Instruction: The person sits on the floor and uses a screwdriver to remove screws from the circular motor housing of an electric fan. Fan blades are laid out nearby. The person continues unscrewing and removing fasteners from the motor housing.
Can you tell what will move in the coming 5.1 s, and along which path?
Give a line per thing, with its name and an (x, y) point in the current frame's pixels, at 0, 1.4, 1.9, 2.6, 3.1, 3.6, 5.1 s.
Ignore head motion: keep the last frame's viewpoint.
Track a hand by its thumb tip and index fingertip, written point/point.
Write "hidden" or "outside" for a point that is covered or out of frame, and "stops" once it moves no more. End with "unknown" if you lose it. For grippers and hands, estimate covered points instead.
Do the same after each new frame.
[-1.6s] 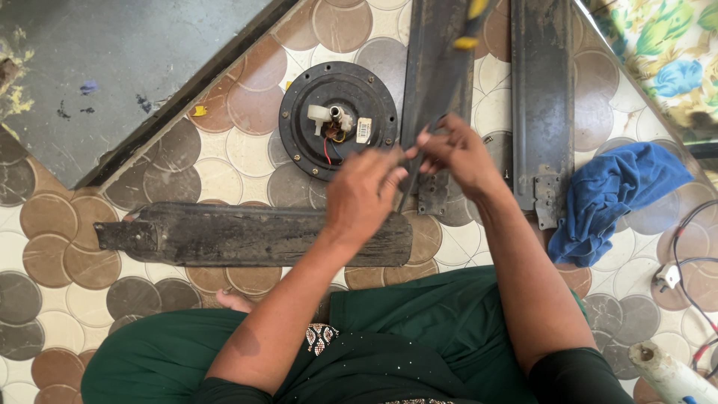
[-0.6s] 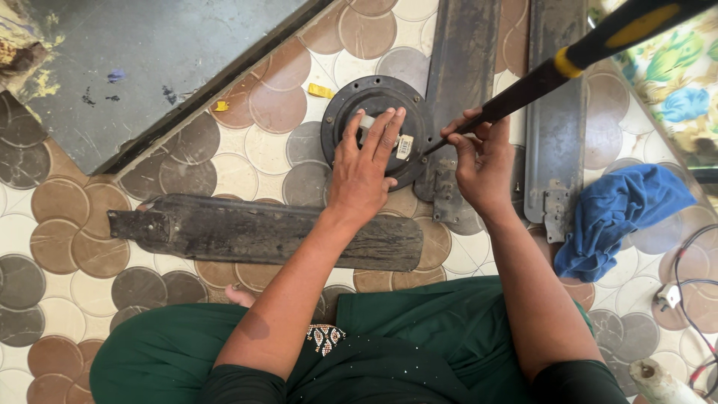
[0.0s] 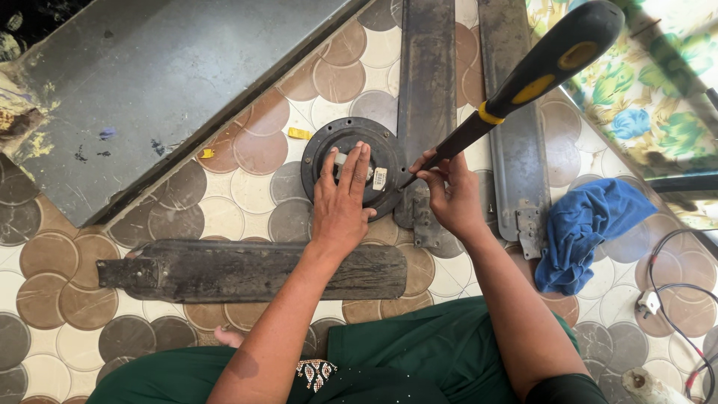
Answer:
long screwdriver-like tool with black and yellow handle: (485, 118) (482, 124) (513, 146) (522, 141) (516, 151) (503, 169) (550, 153)
right hand: (425, 170)/(430, 153) (424, 174)/(427, 159) (425, 172)/(437, 171) (430, 170)/(434, 169) (439, 157)/(440, 176) (432, 157)/(433, 190) (469, 142)/(463, 179)

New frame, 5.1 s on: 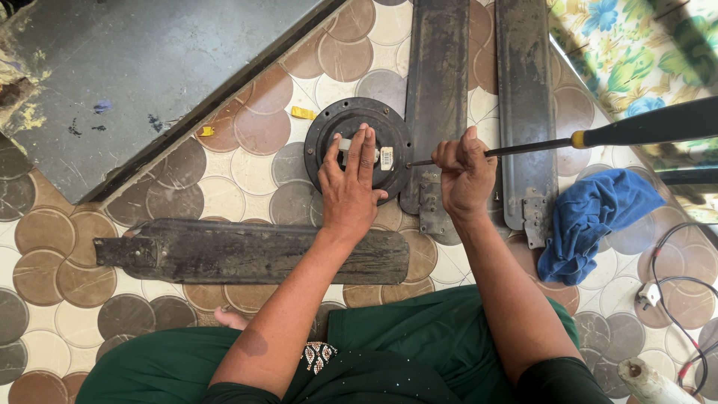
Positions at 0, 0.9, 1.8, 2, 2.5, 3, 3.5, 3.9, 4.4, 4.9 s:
long screwdriver-like tool with black and yellow handle: (561, 143) (495, 165) (506, 157) (500, 160) (487, 155) (512, 107) (469, 121) (467, 146) (583, 130) (557, 122)
left hand: (385, 194)/(369, 131) (383, 194)/(378, 135) (383, 195)/(383, 139) (382, 195)/(384, 138) (387, 196)/(369, 132) (385, 195)/(368, 131) (384, 196)/(374, 133) (387, 198)/(374, 134) (369, 192)/(359, 126) (359, 168)/(363, 124)
right hand: (477, 129)/(468, 167) (436, 144)/(433, 177) (432, 146)/(438, 179) (430, 147)/(437, 180) (422, 142)/(422, 154) (425, 144)/(441, 143) (417, 153)/(423, 150) (418, 165)/(420, 164) (465, 142)/(473, 136) (449, 148)/(457, 142)

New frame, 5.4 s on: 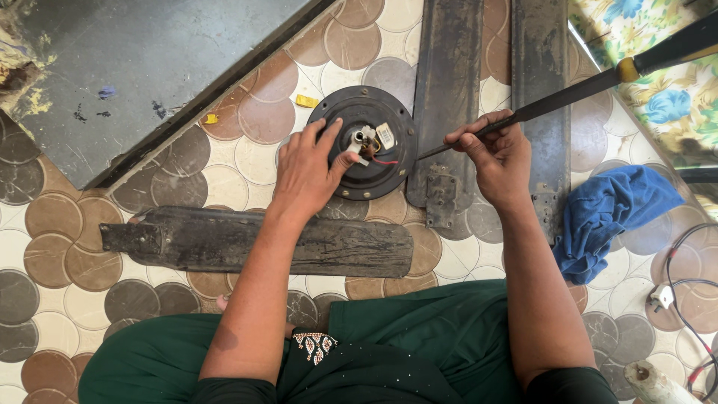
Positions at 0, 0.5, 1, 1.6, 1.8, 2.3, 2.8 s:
long screwdriver-like tool with black and yellow handle: (586, 89) (561, 88) (571, 103) (561, 104) (554, 109) (551, 125) (537, 123)
left hand: (358, 155)/(332, 115) (384, 178)/(358, 111) (386, 175)/(362, 117) stops
right hand: (465, 136)/(476, 128) (451, 141)/(461, 133) (451, 130)/(465, 127) (446, 131)/(461, 129) (440, 135)/(458, 131) (443, 139)/(457, 133) (435, 146)/(448, 138)

